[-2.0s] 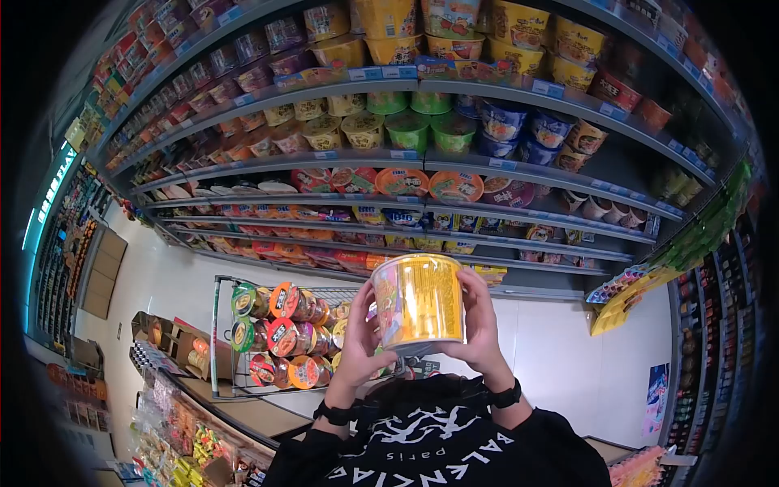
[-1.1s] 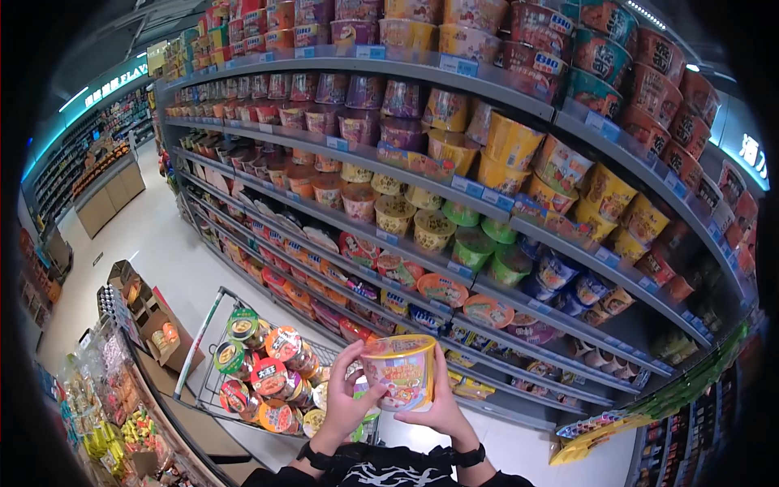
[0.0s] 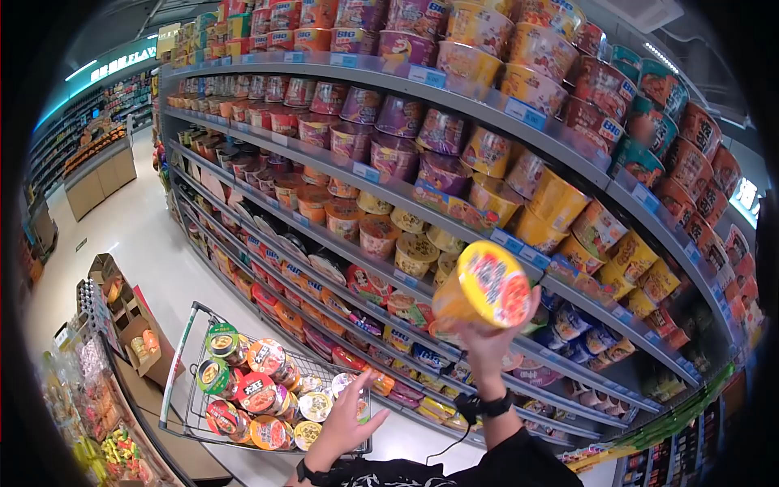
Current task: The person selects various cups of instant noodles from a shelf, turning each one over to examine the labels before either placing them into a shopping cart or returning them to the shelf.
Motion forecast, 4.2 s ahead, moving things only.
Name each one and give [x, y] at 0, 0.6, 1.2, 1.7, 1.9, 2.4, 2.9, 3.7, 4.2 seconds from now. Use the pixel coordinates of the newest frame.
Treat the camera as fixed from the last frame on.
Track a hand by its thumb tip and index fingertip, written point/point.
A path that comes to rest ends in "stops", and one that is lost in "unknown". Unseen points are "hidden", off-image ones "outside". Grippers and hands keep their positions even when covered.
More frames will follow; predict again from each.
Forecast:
yellow instant noodle cup: [483, 292] [504, 171] stops
red instant noodle cup: [257, 392] [257, 392] [257, 392] [257, 392] [257, 392] [266, 398] [353, 443] [357, 486] [336, 486]
left hand: [388, 413]/[368, 371] [298, 429]/[283, 406] [277, 434]/[256, 419] [253, 397]/[256, 398] [250, 395]/[257, 397] [258, 407]/[255, 413] [329, 457]/[324, 456] outside/[326, 481] outside/[319, 476]
right hand: [454, 322]/[536, 288] [487, 169]/[541, 162] [450, 246]/[470, 223] [422, 409]/[422, 397] [434, 419]/[437, 406] [424, 461]/[427, 450] outside/[401, 466] outside outside

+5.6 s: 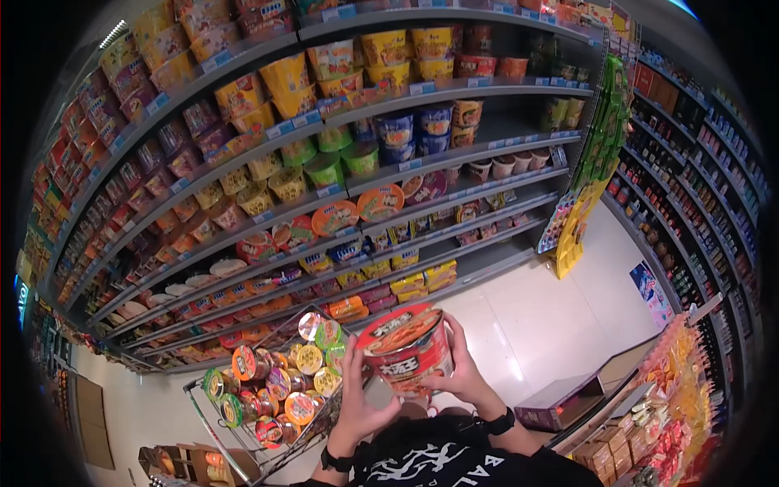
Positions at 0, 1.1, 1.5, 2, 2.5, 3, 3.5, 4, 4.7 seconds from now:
red instant noodle cup: [407, 348] [479, 222] [463, 181] [477, 161] [540, 68] [510, 38] [478, 45] [476, 37] hidden
left hand: [400, 397]/[360, 345] [448, 250]/[437, 220] [444, 232]/[426, 205] [475, 197]/[444, 174] [515, 132]/[504, 110] [476, 154]/[466, 147] [471, 160]/[461, 155] [450, 188]/[439, 186] [374, 357]/[358, 355]
right hand: [420, 383]/[441, 314] [468, 272]/[506, 226] [465, 226]/[498, 189] [478, 215]/[503, 170] [532, 89]/[567, 84] [498, 61]/[536, 41] [482, 48]/[499, 34] [485, 95]/[482, 83] [347, 271]/[335, 265]

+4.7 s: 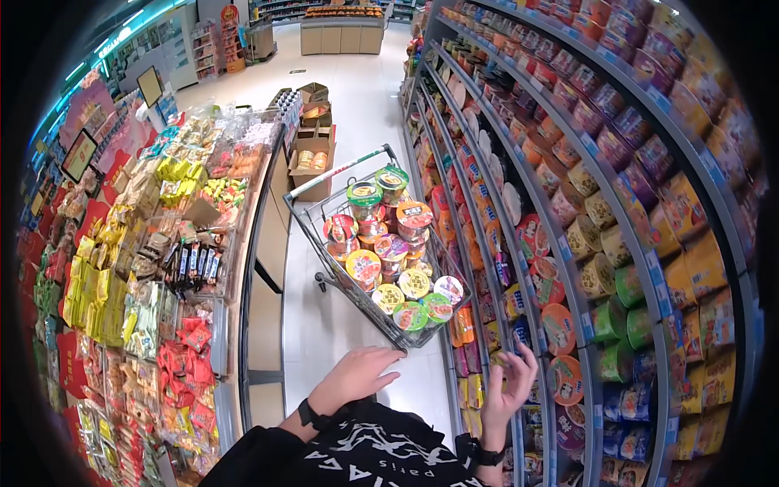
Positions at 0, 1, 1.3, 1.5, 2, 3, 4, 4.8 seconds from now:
orange instant noodle cup: [414, 219] [411, 211] [408, 213] [412, 214] [343, 185] [401, 334] [482, 470] outside
left hand: [398, 376]/[404, 359] [288, 211]/[290, 203] [290, 194]/[293, 186] [292, 181]/[296, 176] [314, 170]/[327, 164] [375, 296]/[419, 294] [460, 464]/[530, 439] outside/[543, 479]
right hand: [499, 367]/[508, 354] [396, 215]/[423, 194] [391, 218]/[418, 195] [392, 217]/[420, 196] [323, 180]/[369, 163] [368, 346]/[454, 349] [482, 484]/outside outside

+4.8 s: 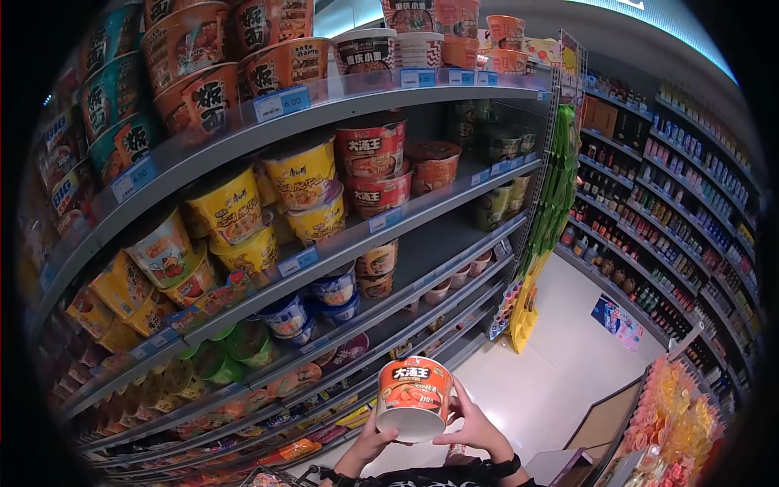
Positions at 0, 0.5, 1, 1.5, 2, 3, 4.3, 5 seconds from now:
orange instant noodle cup: [414, 397] [482, 343] [499, 322] [500, 292] [493, 259] [526, 202] [432, 132] [432, 132]
left hand: [396, 433]/[394, 401] [457, 363]/[468, 371] [473, 330]/[470, 330] [504, 299]/[458, 284] [468, 279]/[469, 270] [536, 224]/[506, 186] [501, 301]/[488, 297] [501, 467]/[495, 474]
right hand: [432, 441]/[450, 376] [514, 342]/[497, 338] [533, 336]/[515, 314] [522, 307]/[514, 257] [526, 284]/[521, 236] [535, 218]/[512, 209] [474, 157]/[468, 138] [489, 360]/[477, 358]

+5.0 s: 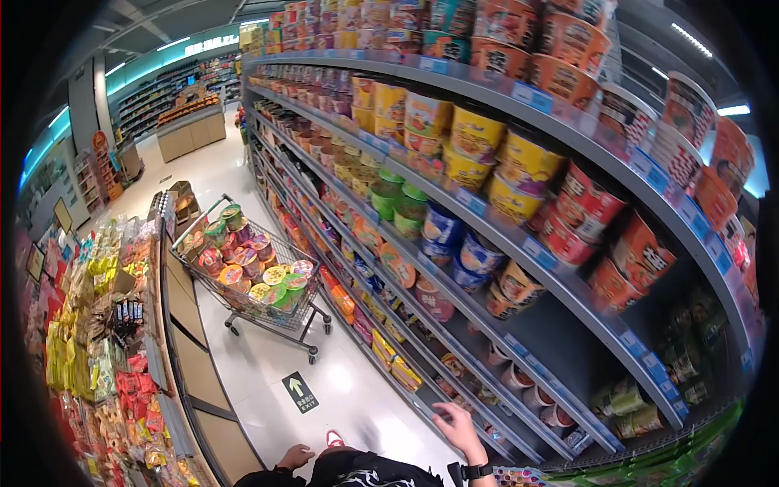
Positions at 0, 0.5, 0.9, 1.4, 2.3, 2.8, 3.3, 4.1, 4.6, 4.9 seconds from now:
green instant noodle cup: [276, 295] [276, 295] [276, 295] [276, 295] [266, 279] [222, 248] [213, 228] [195, 262] [208, 279] [211, 294]
left hand: [315, 454]/[310, 449] [260, 432]/[259, 432] [249, 422]/[248, 424] [219, 371]/[218, 376] [188, 311]/[189, 314] [210, 255]/[220, 238] [205, 252]/[219, 235] [182, 282]/[202, 242] [193, 295]/[215, 258] [203, 311]/[218, 269]
right hand: [433, 417]/[435, 406] [301, 365]/[302, 354] [272, 333]/[270, 323] [279, 287]/[283, 291] [269, 277]/[279, 287] [237, 249]/[236, 254] [213, 235]/[236, 232] [196, 276]/[230, 273] [206, 301]/[243, 296] [211, 300]/[252, 301]

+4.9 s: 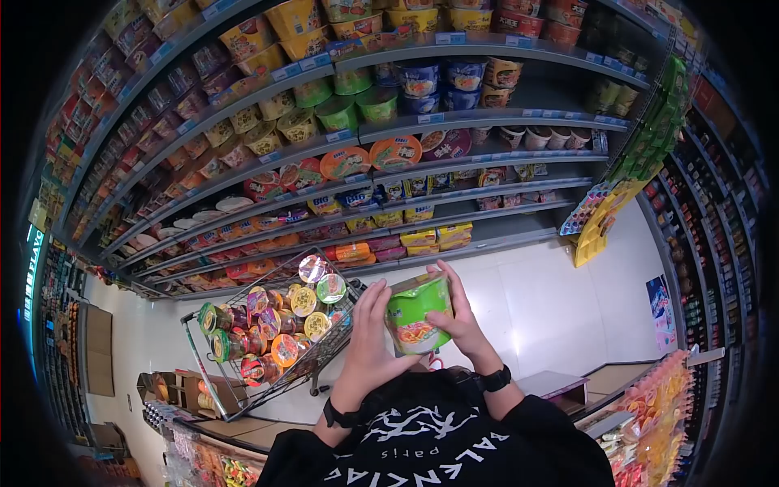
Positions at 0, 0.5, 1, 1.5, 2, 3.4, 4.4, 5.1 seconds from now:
green instant noodle cup: [420, 314] [406, 266] [412, 222] [430, 194] [395, 174] [371, 89] [367, 84] hidden
left hand: [419, 350]/[388, 288] [411, 301]/[358, 245] [399, 262]/[363, 226] [420, 241]/[421, 208] [399, 215]/[362, 172] [377, 98]/[349, 89] [362, 326]/[344, 332] [350, 315]/[344, 332]
right hand: [433, 314]/[436, 264] [430, 257]/[431, 225] [428, 271]/[429, 208] [446, 219]/[439, 190] [399, 210]/[408, 173] [381, 99]/[386, 79] [314, 245]/[303, 236] [332, 287]/[317, 270]

